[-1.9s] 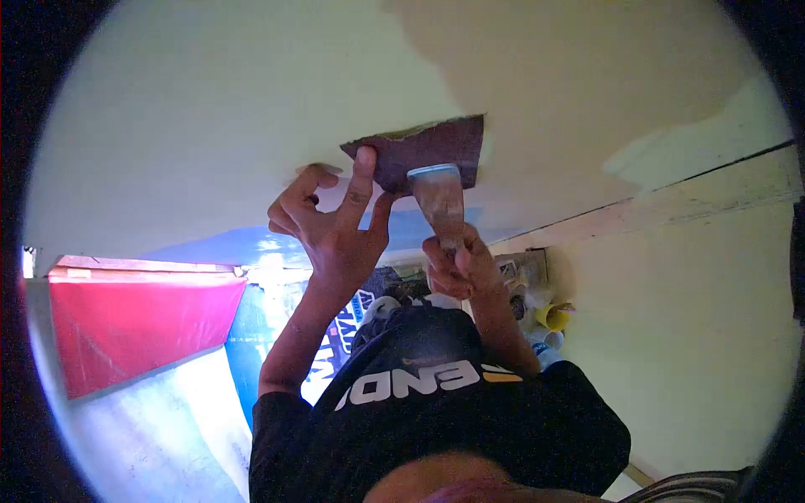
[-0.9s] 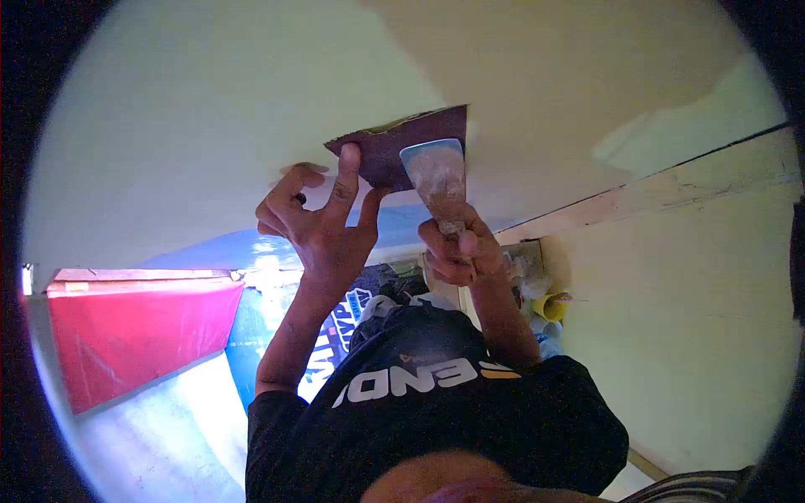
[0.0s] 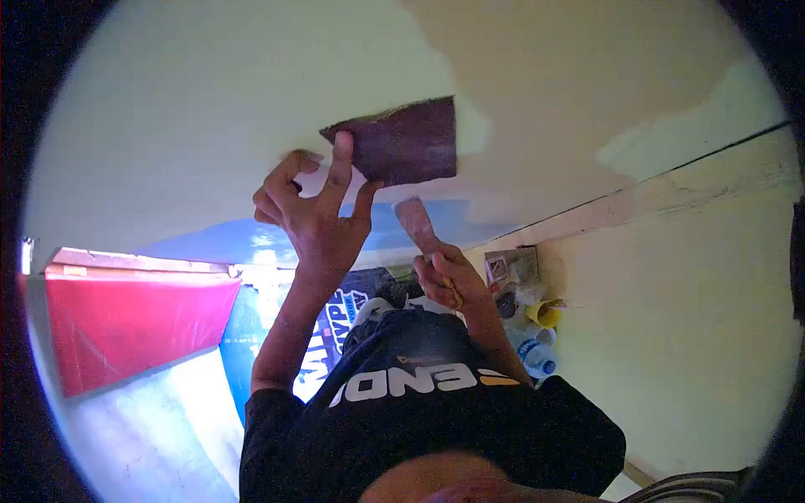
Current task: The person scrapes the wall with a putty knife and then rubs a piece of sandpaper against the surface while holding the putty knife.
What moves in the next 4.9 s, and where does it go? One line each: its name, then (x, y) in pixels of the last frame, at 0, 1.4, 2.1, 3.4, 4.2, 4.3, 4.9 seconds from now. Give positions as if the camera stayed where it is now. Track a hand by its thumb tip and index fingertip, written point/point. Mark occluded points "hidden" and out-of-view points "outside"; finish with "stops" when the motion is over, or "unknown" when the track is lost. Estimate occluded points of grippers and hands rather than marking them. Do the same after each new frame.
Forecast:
metal putty knife with yellow handle: (429, 246) (433, 215) (436, 243) (441, 214) (436, 203) (438, 211) (434, 211)
dark red sandpaper piece: (399, 142) (410, 146) (413, 151) (408, 143) stops
left hand: (367, 186)/(351, 133) (373, 190)/(371, 143) (366, 195)/(371, 143) (371, 194)/(359, 139) (376, 192)/(356, 139) stops
right hand: (440, 255)/(415, 244) (426, 217)/(416, 246) (429, 242)/(423, 268) (432, 211)/(431, 240) (424, 207)/(422, 242) stops

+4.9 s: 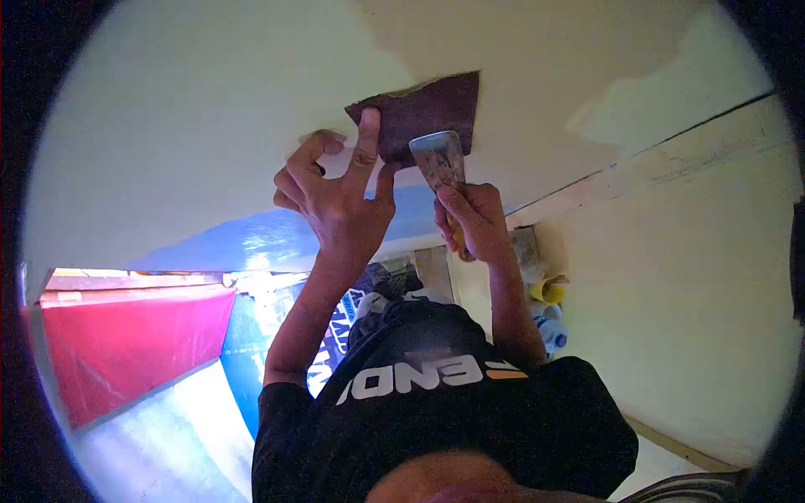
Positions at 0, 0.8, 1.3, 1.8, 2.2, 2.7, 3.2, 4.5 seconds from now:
metal putty knife with yellow handle: (449, 187) (448, 183) (452, 171) (444, 181) (452, 184) (456, 184) (460, 184) (451, 184)

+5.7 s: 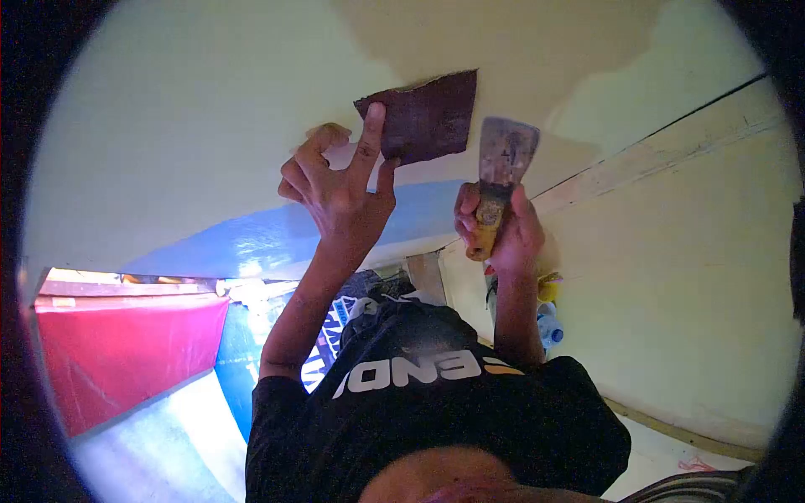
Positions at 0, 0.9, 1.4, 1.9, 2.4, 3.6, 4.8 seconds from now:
metal putty knife with yellow handle: (497, 185) (447, 200) (454, 202) (453, 194) (457, 195) (442, 206) (446, 207)
right hand: (526, 185)/(472, 202) (440, 199)/(437, 223) (444, 204)/(442, 231) (442, 196)/(439, 226) (446, 196)/(443, 228) (429, 205)/(433, 233) (434, 212)/(437, 238)

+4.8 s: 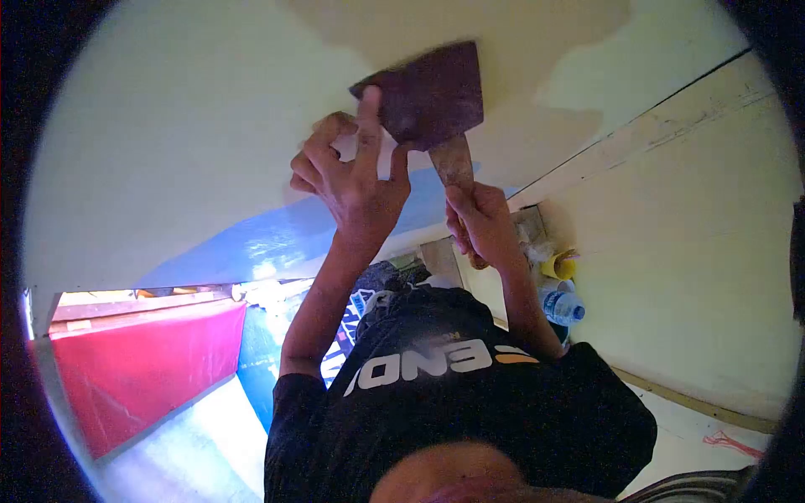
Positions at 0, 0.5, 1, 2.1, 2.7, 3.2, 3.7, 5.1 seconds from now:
metal putty knife with yellow handle: (459, 187) (459, 143) (450, 159) (537, 215) (561, 208) (529, 236) (444, 196) (458, 194)
dark red sandpaper piece: (425, 98) (418, 92) (421, 93) (449, 165) (543, 185) (527, 199) (510, 209) (504, 216)
left hand: (400, 153)/(375, 93) (395, 147)/(372, 89) (401, 151)/(371, 94) (427, 199)/(426, 134) (525, 219)/(514, 160) (522, 257)/(511, 252) (450, 215)/(441, 204) (460, 211)/(455, 197)
right hand: (447, 193)/(453, 220) (451, 154)/(459, 185) (438, 163)/(446, 194) (529, 217)/(519, 232) (557, 204)/(547, 215) (544, 223)/(532, 217) (524, 224)/(511, 231) (507, 234)/(519, 238)

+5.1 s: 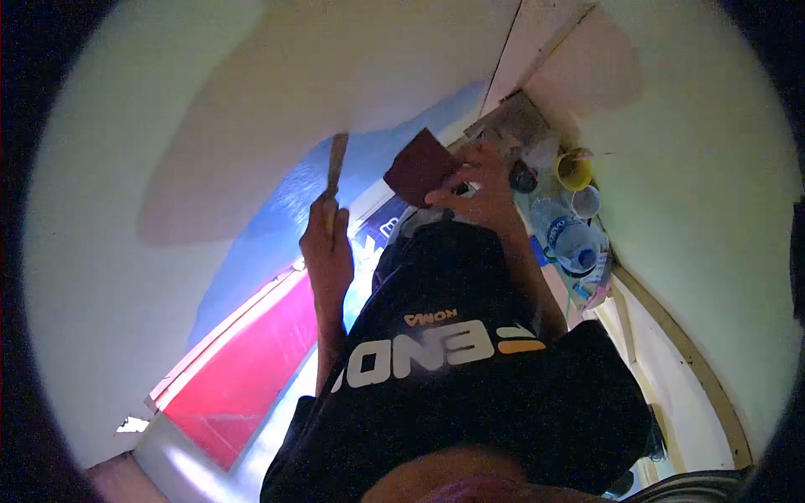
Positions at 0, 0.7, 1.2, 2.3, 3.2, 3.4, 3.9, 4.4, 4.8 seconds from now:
metal putty knife with yellow handle: (333, 187) (338, 185) (327, 193) (335, 193) (338, 187) (349, 176) stops
dark red sandpaper piece: (421, 169) (459, 166) (462, 162) (465, 160) (449, 161) (449, 162) (457, 136) stops
left hand: (342, 209)/(333, 192) (351, 215)/(345, 206) (328, 209)/(322, 191) (340, 208)/(333, 192) (340, 209)/(334, 192) (348, 201)/(344, 183) (350, 196)/(346, 180) (354, 196)/(347, 179) (350, 201)/(348, 186)
right hand: (435, 193)/(456, 190) (452, 161)/(471, 129) (457, 154)/(468, 128) (471, 157)/(486, 130) (447, 159)/(458, 129) (449, 160)/(454, 134) (460, 153)/(470, 128) (455, 152)/(456, 131) (456, 146)/(450, 137)

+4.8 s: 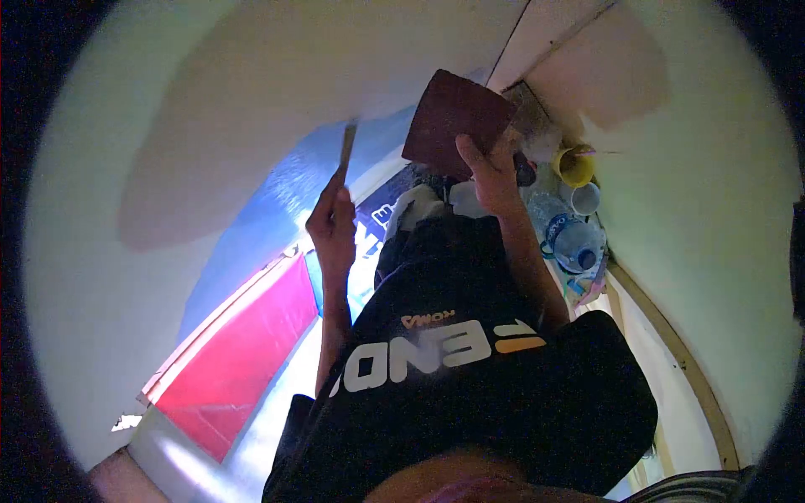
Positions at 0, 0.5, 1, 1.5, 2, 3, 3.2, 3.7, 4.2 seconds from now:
metal putty knife with yellow handle: (343, 169) (343, 170) (343, 171) (341, 171) (345, 172) (349, 175) (363, 160) (363, 162) (368, 155)
left hand: (343, 193)/(341, 177) (348, 191)/(342, 174) (347, 193)/(341, 178) (345, 189)/(342, 174) (348, 190)/(343, 174) (352, 192)/(349, 178) (363, 178)/(357, 163) (363, 183)/(360, 168) (366, 176)/(364, 163)
right hand: (459, 137)/(452, 127) (456, 142)/(459, 114) (461, 145)/(457, 125) (457, 148)/(464, 125) (456, 145)/(450, 125) (456, 148)/(461, 120) (456, 145)/(469, 118) (465, 141)/(474, 117) (464, 147)/(465, 124)

